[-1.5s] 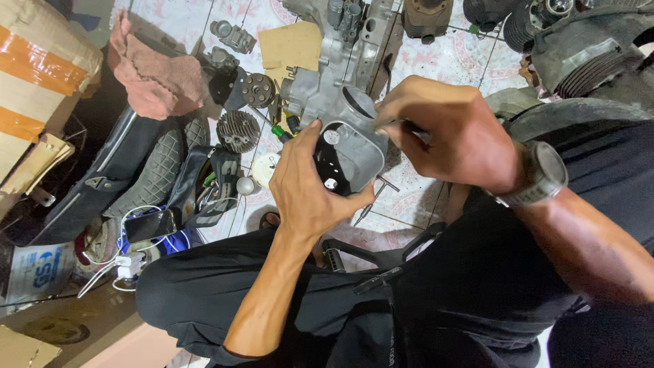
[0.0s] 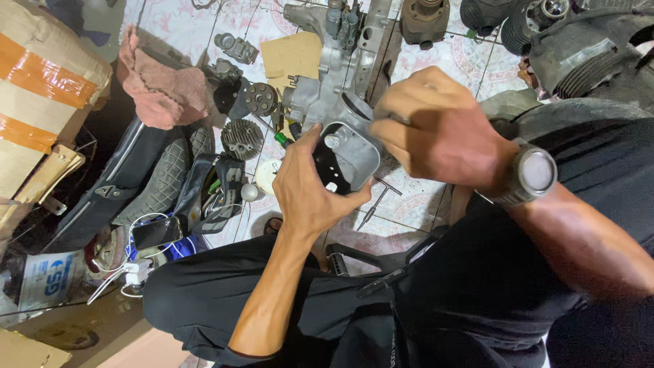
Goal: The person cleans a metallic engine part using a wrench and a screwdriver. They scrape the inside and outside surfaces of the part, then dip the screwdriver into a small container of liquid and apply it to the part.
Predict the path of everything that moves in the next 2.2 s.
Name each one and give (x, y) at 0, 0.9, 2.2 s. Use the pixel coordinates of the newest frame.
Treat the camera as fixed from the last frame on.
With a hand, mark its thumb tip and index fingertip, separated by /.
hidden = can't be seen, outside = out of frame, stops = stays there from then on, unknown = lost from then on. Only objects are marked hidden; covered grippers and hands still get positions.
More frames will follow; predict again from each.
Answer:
right hand: (381, 125)/(382, 130) (385, 121)/(384, 115) (367, 127)/(375, 129)

